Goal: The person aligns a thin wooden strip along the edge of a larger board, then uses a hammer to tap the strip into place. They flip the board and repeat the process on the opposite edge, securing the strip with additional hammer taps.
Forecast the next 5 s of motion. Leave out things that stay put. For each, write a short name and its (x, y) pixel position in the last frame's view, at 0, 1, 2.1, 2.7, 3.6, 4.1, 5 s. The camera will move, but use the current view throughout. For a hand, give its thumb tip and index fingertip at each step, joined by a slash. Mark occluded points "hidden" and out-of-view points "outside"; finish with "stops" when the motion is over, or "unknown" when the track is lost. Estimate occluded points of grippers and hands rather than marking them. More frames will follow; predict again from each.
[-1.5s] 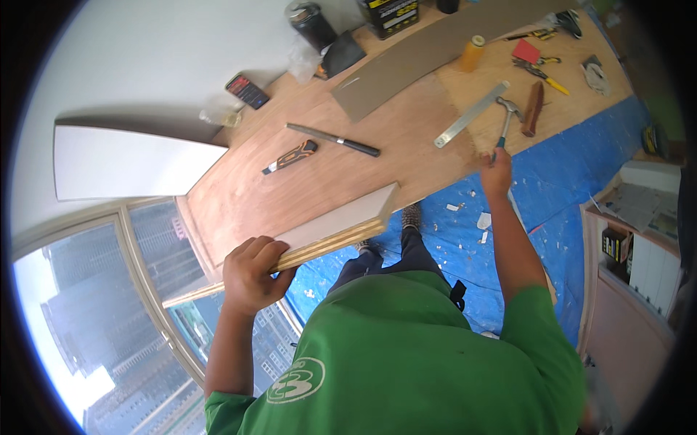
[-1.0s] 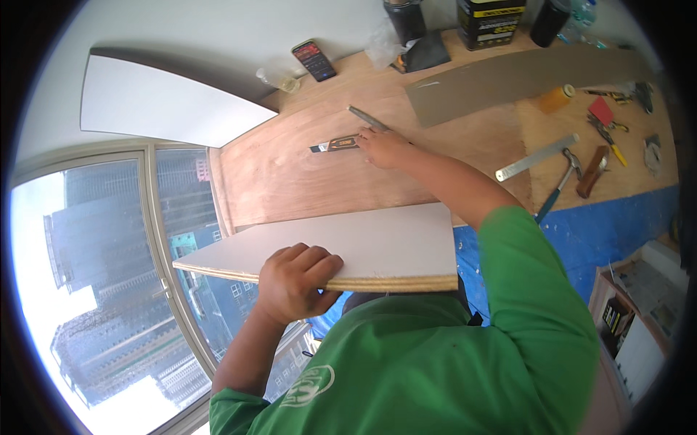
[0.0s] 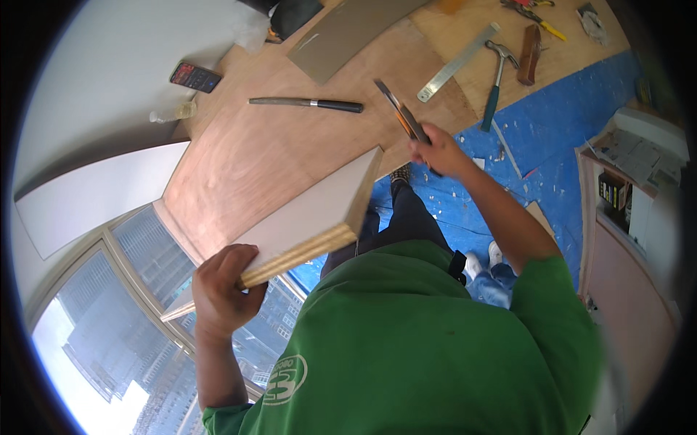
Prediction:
white laminated plywood board: (300, 226) (350, 205) (353, 204) (354, 206) (361, 212) (338, 188) (343, 188)
orange and black utility knife: (409, 124) (402, 176) (402, 175) (402, 175) (406, 184) (393, 159) (398, 168)
left hand: (259, 272)/(253, 254) (315, 238)/(331, 202) (325, 233)/(337, 193) (319, 250)/(341, 202) (325, 248)/(345, 208) (308, 217)/(314, 173) (315, 221)/(328, 179)
right hand: (407, 140)/(404, 135) (402, 181)/(405, 185) (402, 185)/(406, 188) (404, 184)/(407, 188) (406, 193)/(411, 197) (393, 167)/(397, 170) (397, 172)/(401, 173)

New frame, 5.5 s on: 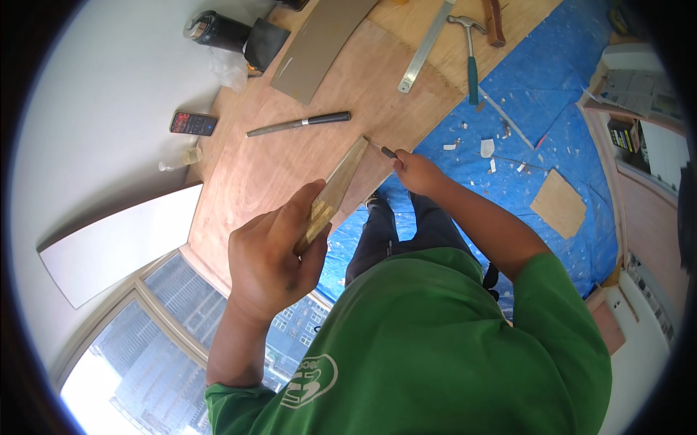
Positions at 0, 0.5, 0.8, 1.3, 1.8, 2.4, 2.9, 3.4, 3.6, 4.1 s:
white laminated plywood board: (333, 190) (321, 181) (325, 184) (318, 185) (290, 199) (253, 290) (240, 303) (245, 320) (247, 325) (309, 279)
orange and black utility knife: (389, 152) (399, 162) (413, 152) (391, 101) (391, 107) stops
left hand: (318, 227)/(318, 181) (305, 216)/(303, 170) (312, 221)/(310, 175) (309, 220)/(293, 164) (290, 220)/(270, 178) (258, 302)/(238, 306) (244, 318)/(211, 334) (222, 341)/(239, 315) (229, 339)/(245, 318) (277, 333)/(278, 323)
right hand: (394, 161)/(400, 164) (399, 169)/(405, 170) (411, 159)/(417, 156) (377, 130)/(371, 116) (409, 162)/(409, 156) (420, 152)/(422, 152) (254, 285)/(220, 257) (285, 301)/(266, 297) (297, 327)/(271, 305) (379, 152)/(396, 161)

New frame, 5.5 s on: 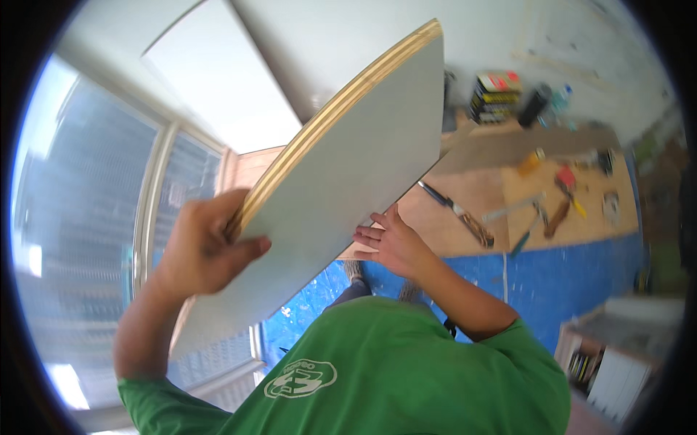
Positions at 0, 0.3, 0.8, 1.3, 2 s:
white laminated plywood board: (338, 185) (380, 186) (360, 220) (366, 224) (317, 180)
left hand: (256, 241)/(253, 213) (270, 233)/(274, 210) (272, 208)/(292, 186) (307, 207)/(324, 194) (305, 192)/(318, 182)
right hand: (383, 203)/(367, 214) (376, 237)/(376, 228) (366, 227)/(365, 222) (375, 248)/(375, 247) (389, 95)/(404, 97)

